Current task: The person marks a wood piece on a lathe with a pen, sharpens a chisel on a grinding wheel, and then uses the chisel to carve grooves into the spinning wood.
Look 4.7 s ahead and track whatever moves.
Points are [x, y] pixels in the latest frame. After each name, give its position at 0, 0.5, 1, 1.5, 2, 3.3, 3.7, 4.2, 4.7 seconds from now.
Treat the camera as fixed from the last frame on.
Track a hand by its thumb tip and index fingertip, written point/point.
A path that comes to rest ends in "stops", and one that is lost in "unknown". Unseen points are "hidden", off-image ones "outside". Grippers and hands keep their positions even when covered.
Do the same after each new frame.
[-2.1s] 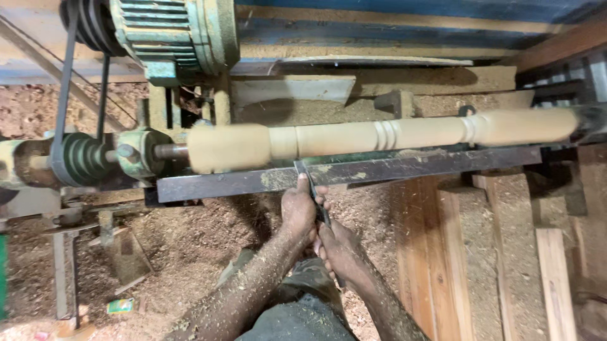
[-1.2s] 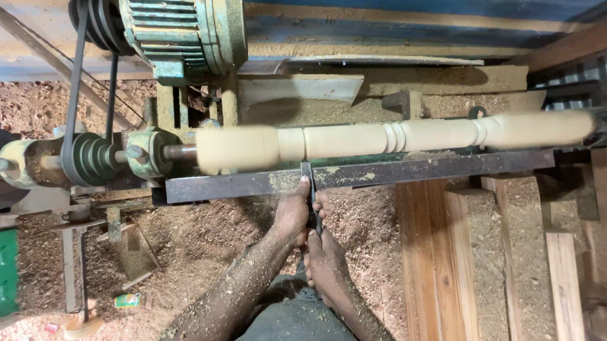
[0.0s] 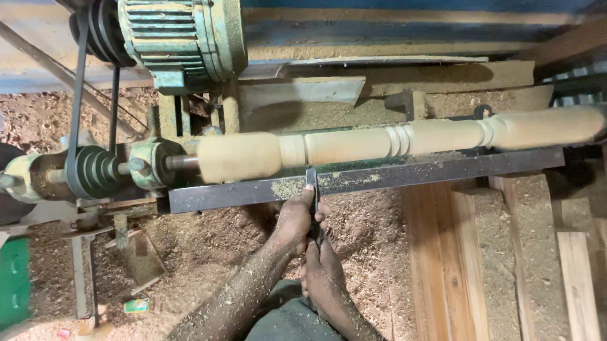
metal wood-turning chisel: [315, 227] [321, 226] [320, 226] [316, 227] [316, 226] [309, 229] [311, 230] [310, 229] [295, 229]
left hand: [306, 188]/[322, 204] [302, 188]/[319, 203] [298, 186]/[316, 203] [301, 188]/[316, 199] [299, 190]/[320, 203] [296, 189]/[312, 204] [298, 189]/[314, 204] [291, 192]/[308, 205] [291, 188]/[310, 202]
right hand: [311, 242]/[302, 248] [320, 241]/[314, 252] [320, 237]/[314, 249] [313, 242]/[306, 252] [314, 241]/[308, 249] [306, 243]/[300, 252] [308, 243]/[299, 251] [309, 245]/[301, 256] [288, 243]/[283, 250]

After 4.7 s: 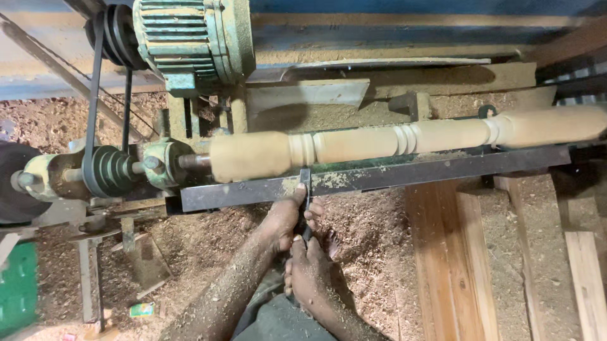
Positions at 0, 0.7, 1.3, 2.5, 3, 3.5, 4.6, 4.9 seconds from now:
metal wood-turning chisel: [303, 228] [317, 227] stops
right hand: [297, 241]/[292, 249] [319, 243]/[310, 253] [319, 239]/[311, 252] [309, 242]/[303, 250] [313, 238]/[305, 247] [311, 242]/[307, 245] [313, 245]/[307, 250] [315, 242]/[308, 244]

